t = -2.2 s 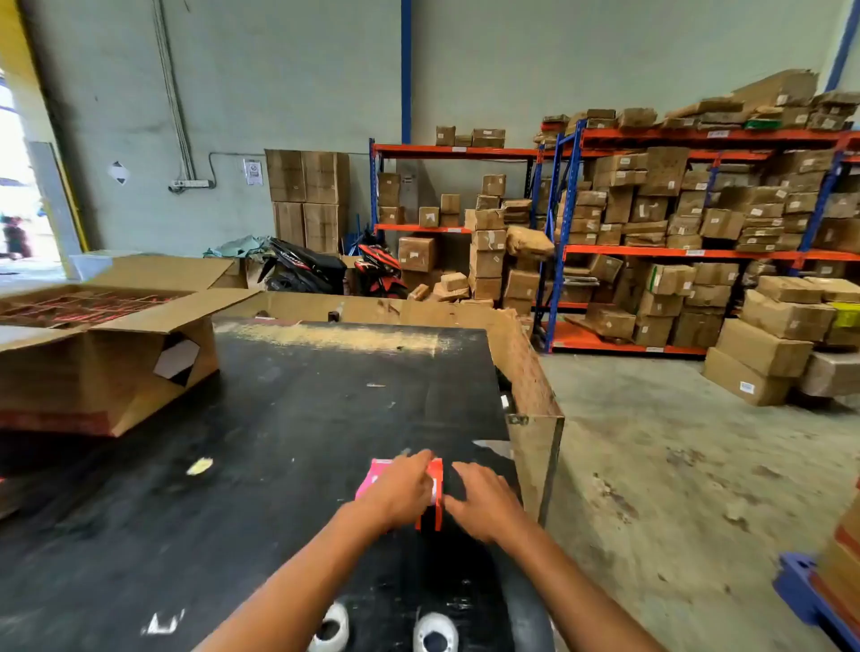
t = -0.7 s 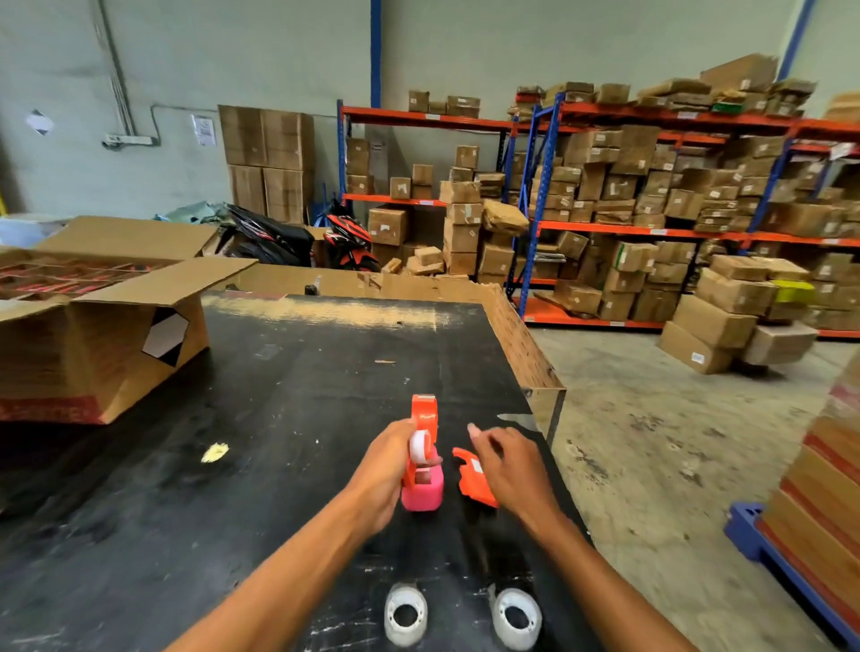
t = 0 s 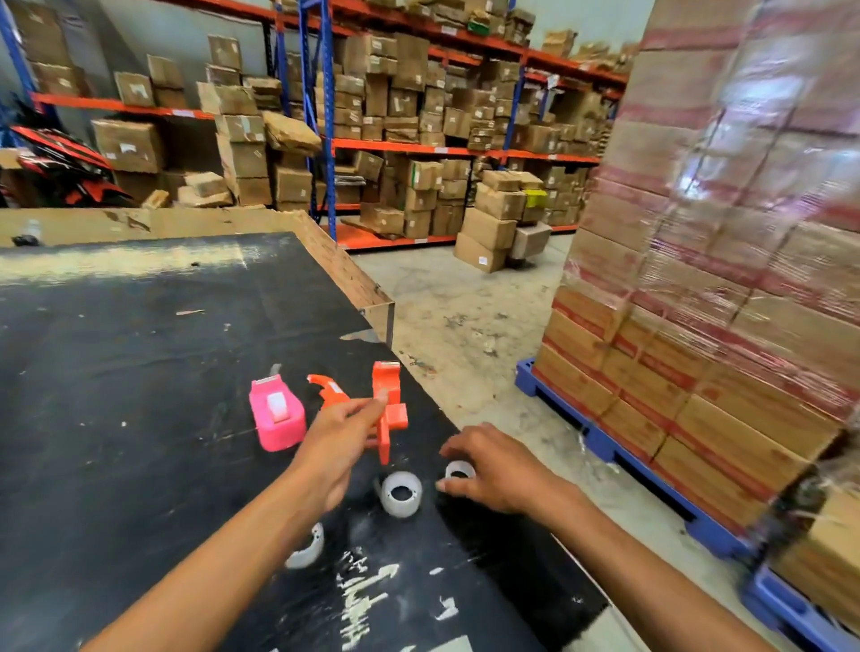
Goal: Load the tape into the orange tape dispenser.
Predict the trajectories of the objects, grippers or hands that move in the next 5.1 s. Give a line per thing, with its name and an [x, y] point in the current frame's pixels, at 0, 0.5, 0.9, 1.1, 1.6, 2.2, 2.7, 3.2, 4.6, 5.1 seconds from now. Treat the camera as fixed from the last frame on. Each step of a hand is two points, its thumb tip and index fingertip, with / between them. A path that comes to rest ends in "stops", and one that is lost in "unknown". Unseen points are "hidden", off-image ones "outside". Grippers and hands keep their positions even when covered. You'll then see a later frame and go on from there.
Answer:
orange tape dispenser: [387, 407] [290, 422] [280, 420] [284, 408] [264, 413] [314, 413] [359, 406] [363, 385] [309, 355] [316, 368]
orange dispenser side cover: [329, 391] [329, 391] [329, 391] [329, 391] [331, 396] [342, 398] [381, 398] [385, 384] [322, 360] [330, 372]
clear tape roll: [400, 493] [325, 430] [295, 433] [298, 417] [270, 421] [322, 426] [374, 425] [368, 396] [304, 371] [309, 384]
left hand: [386, 394]/[399, 406] [288, 414]/[304, 417] [275, 414]/[302, 421] [268, 390]/[316, 409] [259, 384]/[296, 410] [309, 388]/[349, 398] [362, 393]/[387, 391] [358, 380]/[384, 375] [315, 337]/[325, 314] [306, 357]/[317, 322]
right hand: [435, 482]/[439, 448] [322, 424]/[317, 417] [290, 433]/[277, 415] [290, 418]/[294, 393] [322, 394]/[325, 397] [342, 399]/[322, 381] [384, 412]/[374, 398] [392, 382]/[375, 350] [304, 288]/[310, 294] [314, 318]/[326, 322]

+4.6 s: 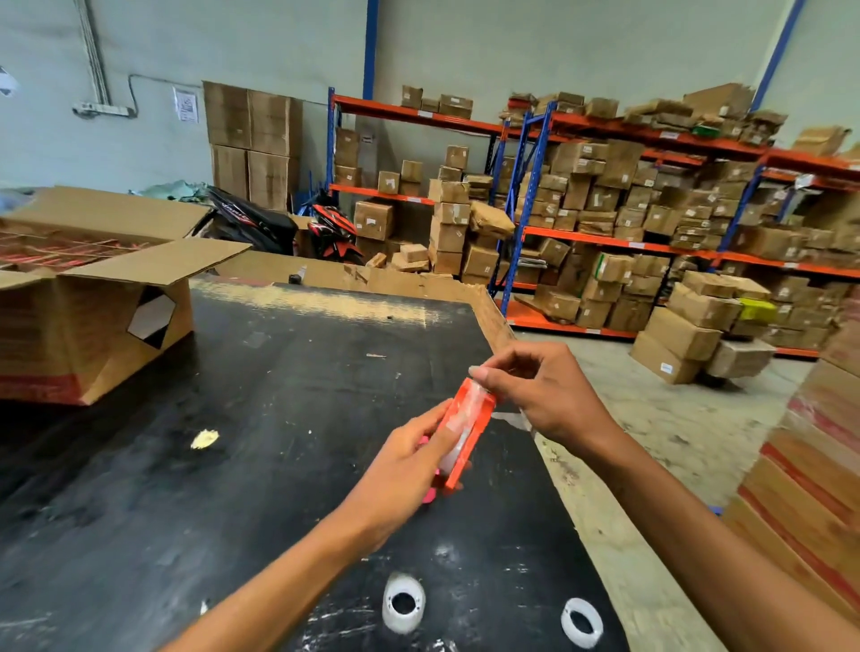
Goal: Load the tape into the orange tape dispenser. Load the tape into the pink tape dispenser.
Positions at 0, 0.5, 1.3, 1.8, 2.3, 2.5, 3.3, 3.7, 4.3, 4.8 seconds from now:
orange tape dispenser: [461, 430] [466, 442] [486, 462] [487, 466] [475, 467] stops
orange dispenser side cover: [470, 438] [473, 451] [491, 470] [491, 472] stops
clear tape roll: [453, 444] [455, 455] [486, 464] stops
empty white tape core: [423, 462] [423, 462] [423, 462] [421, 460] [420, 458] [426, 445] [453, 496] [451, 530] [432, 594] [463, 602]
small clear plastic spindle: hidden hidden hidden hidden hidden hidden [448, 498] [433, 529] [425, 554] [384, 525]
left hand: [471, 416]/[484, 398] [457, 430]/[475, 401] [477, 449]/[494, 459] [459, 451]/[471, 445] [444, 483]/[425, 464] [443, 479]/[419, 471] [456, 496]/[455, 501] [425, 521]/[435, 525] [441, 535]/[428, 557] [384, 520]/[390, 516]
right hand: [472, 369]/[475, 374] [472, 395]/[481, 402] [486, 452]/[481, 471] [488, 434]/[483, 442] [422, 470]/[417, 464] [421, 460]/[417, 449] [448, 513]/[451, 477] [444, 539]/[454, 502] [426, 604]/[414, 586] [411, 599]/[427, 572]

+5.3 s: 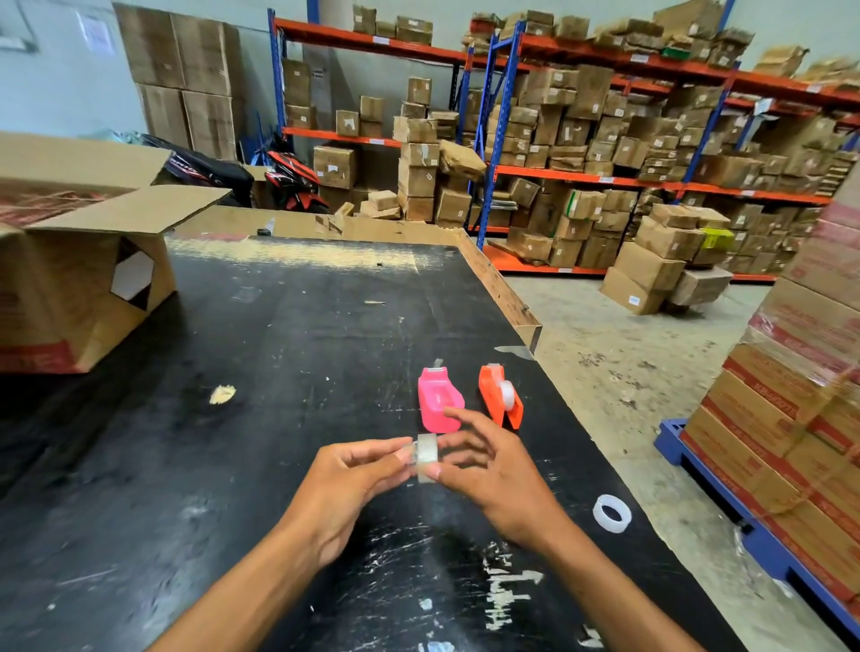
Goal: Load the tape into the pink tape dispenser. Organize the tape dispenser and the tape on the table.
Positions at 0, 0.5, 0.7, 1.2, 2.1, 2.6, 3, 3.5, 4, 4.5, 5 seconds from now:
clear tape roll: [427, 457] [442, 434] [446, 421] [448, 376] [441, 397] [444, 392] stops
left hand: [410, 454]/[419, 441] [430, 423]/[456, 421] [443, 416]/[473, 419] [417, 381]/[429, 372] [425, 390]/[428, 385] [426, 391]/[429, 389] [458, 390]/[440, 396] [456, 389]/[439, 400] [452, 391]/[439, 392] [456, 391]/[410, 376] [575, 494]/[526, 464]
right hand: [426, 473]/[439, 409] [442, 451]/[446, 420] [447, 438]/[449, 412] [448, 384]/[445, 363] [441, 395]/[443, 406] [443, 394]/[442, 385] [441, 376]/[448, 384] [435, 362]/[443, 366] [456, 352]/[454, 358] [507, 370]/[500, 365] [615, 499]/[595, 474]

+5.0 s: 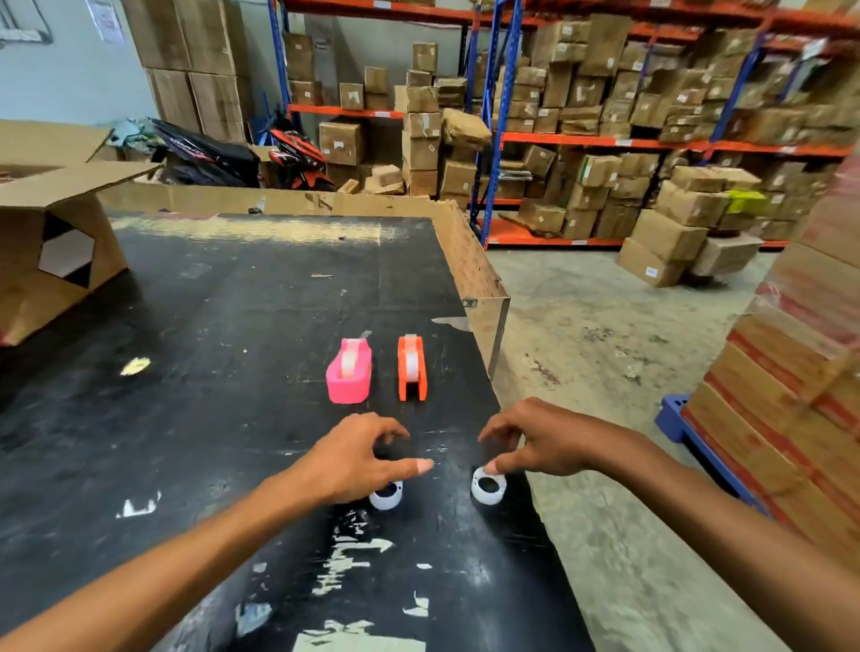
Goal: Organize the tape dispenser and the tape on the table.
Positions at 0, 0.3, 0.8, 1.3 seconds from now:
empty white tape core: [488, 485] [478, 480] [290, 411] [288, 394]
empty white tape core: [386, 493] [379, 480] [208, 421] [226, 394]
left hand: [434, 465]/[409, 434] [407, 491]/[402, 464] [228, 425]/[232, 398] [242, 401]/[250, 359]
right hand: [483, 470]/[477, 445] [470, 499]/[459, 468] [279, 423]/[277, 403] [273, 394]/[280, 377]

